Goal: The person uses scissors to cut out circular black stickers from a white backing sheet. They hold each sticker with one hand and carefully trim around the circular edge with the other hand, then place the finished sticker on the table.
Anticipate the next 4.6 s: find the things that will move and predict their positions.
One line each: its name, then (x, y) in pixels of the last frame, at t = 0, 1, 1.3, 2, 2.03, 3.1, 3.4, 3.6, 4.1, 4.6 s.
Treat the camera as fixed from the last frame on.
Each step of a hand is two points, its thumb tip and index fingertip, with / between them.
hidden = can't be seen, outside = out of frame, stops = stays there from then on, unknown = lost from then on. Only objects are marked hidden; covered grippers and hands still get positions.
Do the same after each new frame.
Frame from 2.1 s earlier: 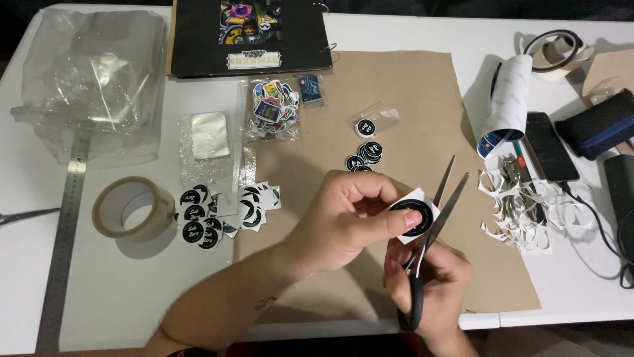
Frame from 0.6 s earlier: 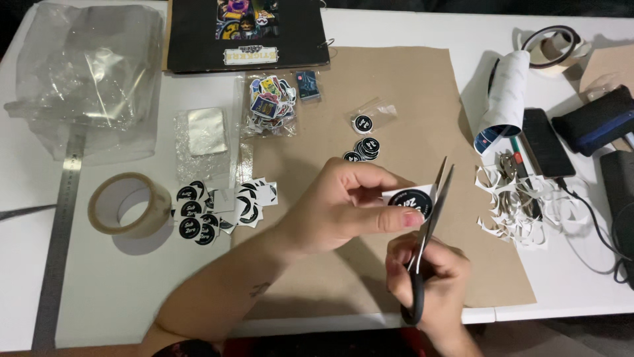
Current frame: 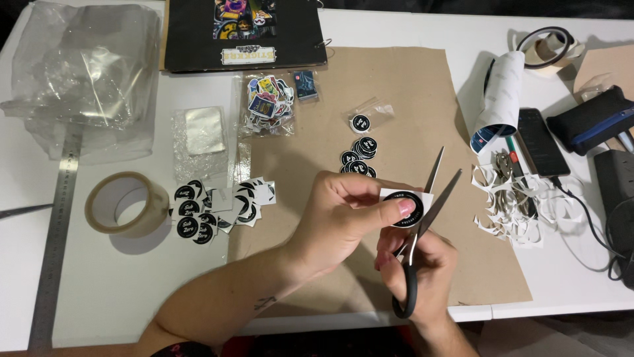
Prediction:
black-handled scissors: (413, 238) (417, 243) (418, 243) (422, 242) (421, 241) (416, 240) (418, 244) (420, 246) (420, 253) (424, 264)
round black Sub Zero sticker: (403, 209) (404, 211) (404, 213) (409, 208) (410, 207) (404, 210) (404, 213) (403, 216) (404, 226) (402, 234)
left hand: (411, 206)/(411, 202) (413, 209)/(383, 222) (412, 214)/(416, 208) (417, 214)/(418, 210) (417, 212)/(418, 206) (414, 209)/(408, 212) (416, 215)/(394, 225) (413, 219)/(408, 220) (414, 229)/(405, 239) (413, 238)/(397, 241)
right hand: (382, 252)/(385, 262) (388, 256)/(395, 263) (389, 261)/(399, 268) (391, 261)/(397, 270) (390, 259)/(395, 268) (387, 252)/(392, 258) (390, 259)/(399, 264) (389, 262)/(401, 271) (392, 268)/(404, 274) (397, 281)/(410, 287)

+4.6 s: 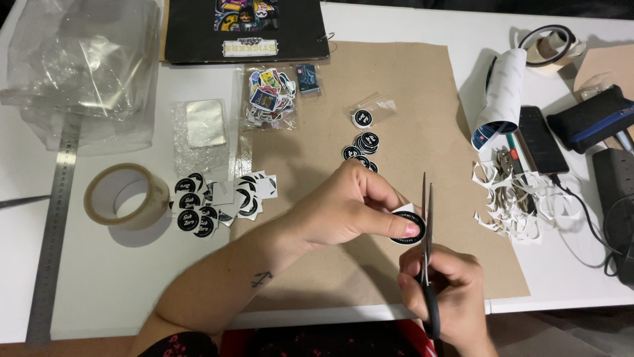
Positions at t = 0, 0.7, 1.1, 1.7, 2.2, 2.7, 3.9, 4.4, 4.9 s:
black-handled scissors: (426, 258) (434, 239) (436, 243) (438, 242) (504, 223) (555, 211) (413, 244) (413, 244) (416, 251)
round black Sub Zero sticker: (406, 227) (425, 206) (426, 213) (425, 210) (424, 205) (413, 199) (404, 207) stops
left hand: (417, 232)/(401, 234) (434, 218)/(392, 236) (433, 222)/(391, 239) (433, 219)/(372, 225) (432, 216)/(390, 228) (419, 209)/(426, 193) (413, 209)/(404, 214) (414, 210)/(406, 214) (414, 218)/(402, 220)
right hand: (399, 275)/(412, 281) (404, 255)/(408, 265) (408, 255)/(416, 266) (410, 256)/(418, 263) (445, 220)/(463, 224) (513, 209)/(521, 207) (378, 256)/(386, 273) (378, 256)/(384, 269) (382, 265)/(393, 280)

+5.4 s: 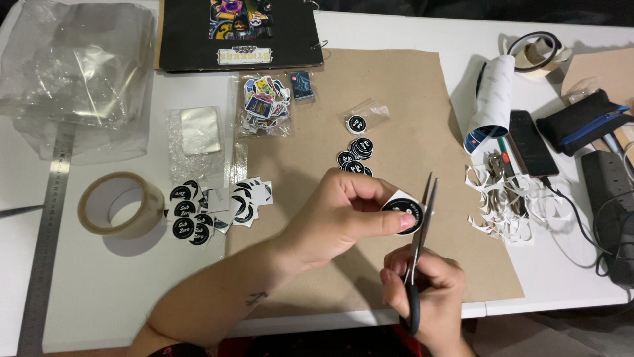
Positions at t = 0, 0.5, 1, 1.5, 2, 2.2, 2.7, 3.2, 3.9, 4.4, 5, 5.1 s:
black-handled scissors: (415, 255) (411, 245) (413, 244) (417, 246) (419, 249) (421, 252) (424, 244) (416, 244) (418, 249) stops
round black Sub Zero sticker: (402, 216) (402, 205) (402, 208) (403, 210) (403, 219) (402, 220) (413, 208) (406, 212) (406, 218) stops
left hand: (411, 223)/(410, 218) (412, 209)/(394, 226) (412, 212)/(409, 218) (414, 215)/(410, 219) (415, 226)/(407, 227) (411, 228)/(408, 224) (417, 221)/(416, 216) (410, 212)/(411, 206) (414, 218)/(382, 227) (410, 224)/(413, 215) stops
right hand: (382, 269)/(393, 284) (378, 259)/(384, 270) (381, 259)/(387, 270) (384, 263)/(396, 277) (391, 266)/(404, 278) (392, 270)/(407, 281) (392, 261)/(401, 271) (384, 257)/(392, 270) (388, 264)/(401, 276) (392, 269)/(406, 282) (389, 267)/(404, 276) (389, 267)/(404, 276)

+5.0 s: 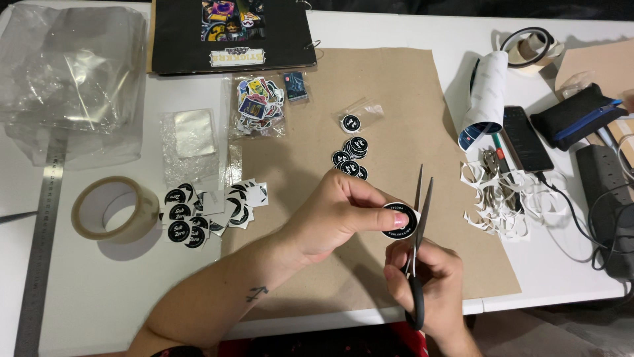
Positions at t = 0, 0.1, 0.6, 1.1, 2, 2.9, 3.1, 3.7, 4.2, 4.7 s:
black-handled scissors: (413, 249) (414, 249) (414, 249) (417, 256) (423, 242) (428, 242) (430, 244) (431, 245) (429, 243) (474, 242)
round black Sub Zero sticker: (398, 220) (398, 220) (397, 221) (398, 226) (415, 208) (416, 215) (416, 216) (414, 216) (411, 215) (407, 205)
left hand: (405, 221)/(408, 210) (405, 221)/(407, 211) (405, 222)/(406, 214) (404, 229)/(405, 222) (420, 227)/(409, 238) (417, 234)/(408, 238) (417, 234)/(406, 237) (414, 233)/(403, 237) (411, 232)/(397, 239) (408, 223)/(394, 231)
right hand: (385, 266)/(400, 275) (385, 266)/(400, 275) (386, 265)/(400, 275) (390, 273)/(402, 281) (394, 253)/(398, 268) (400, 257)/(407, 263) (401, 258)/(408, 266) (403, 260)/(411, 268) (402, 261)/(413, 270) (426, 249)/(432, 256)

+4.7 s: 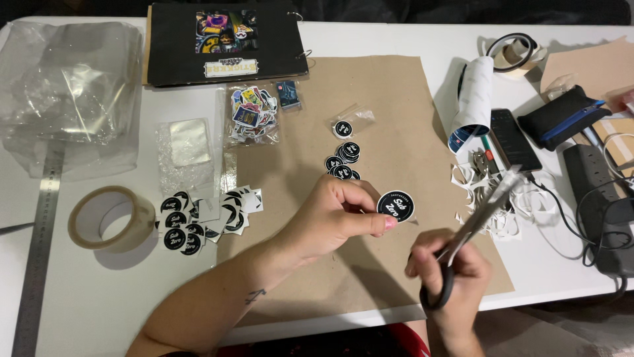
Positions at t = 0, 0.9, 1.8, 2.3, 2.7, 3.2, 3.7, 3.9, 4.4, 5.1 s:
black-handled scissors: (460, 240) (509, 193) (550, 208) (550, 221) (505, 227) (363, 180) (411, 158) (381, 169) (356, 178) (360, 182)
round black Sub Zero sticker: (394, 206) (346, 200) (340, 198) stops
round black Sub Zero sticker: hidden hidden hidden hidden hidden (327, 197) (309, 178) (314, 181) (324, 193) (317, 200)
left hand: (395, 223)/(382, 232) (336, 207)/(329, 206) (214, 198)/(215, 197) (198, 229)/(211, 216) (202, 209)/(211, 205) (320, 193)/(318, 187) (305, 183)/(305, 180) (308, 185)/(308, 183) (320, 195)/(317, 193) (324, 199)/(319, 197)
right hand: (414, 249)/(420, 256) (476, 203)/(482, 202) (545, 211)/(543, 201) (532, 205)/(544, 206) (485, 215)/(496, 208) (373, 203)/(361, 185) (405, 162)/(401, 167) (356, 193)/(363, 180) (330, 201)/(343, 195) (329, 201)/(343, 196)

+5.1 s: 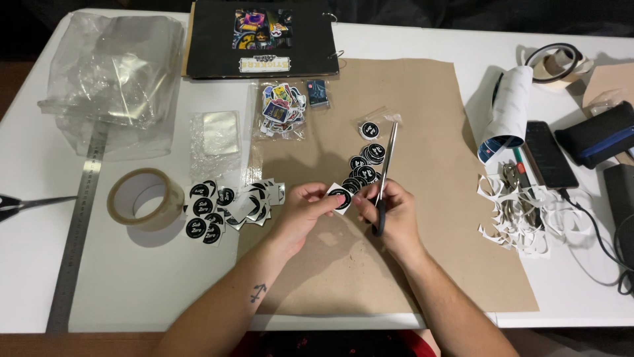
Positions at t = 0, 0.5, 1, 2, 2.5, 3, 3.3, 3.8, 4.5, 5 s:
black-handled scissors: (383, 184) (375, 188) (400, 197) (409, 213) (408, 213) (407, 213) (408, 213) (406, 215) (406, 217) (404, 220)
round black Sub Zero sticker: (339, 198) (344, 191) (379, 160) (402, 181) (402, 182) (400, 184) (400, 184) (398, 189) (395, 192) (392, 194)
left hand: (346, 198)/(341, 196) (344, 191)/(342, 189) (387, 159)/(380, 161) (410, 179)/(402, 192) (410, 180)/(402, 193) (410, 184)/(400, 194) (410, 184)/(403, 193) (406, 191)/(398, 196) (404, 194)/(399, 196) (399, 198)/(387, 200)
right hand: (351, 201)/(365, 197) (349, 204)/(362, 199) (368, 207)/(380, 208) (379, 220)/(387, 225) (379, 220)/(390, 226) (382, 221)/(390, 225) (383, 221)/(390, 225) (383, 224)/(392, 227) (382, 228)/(393, 231) (383, 232)/(392, 234)

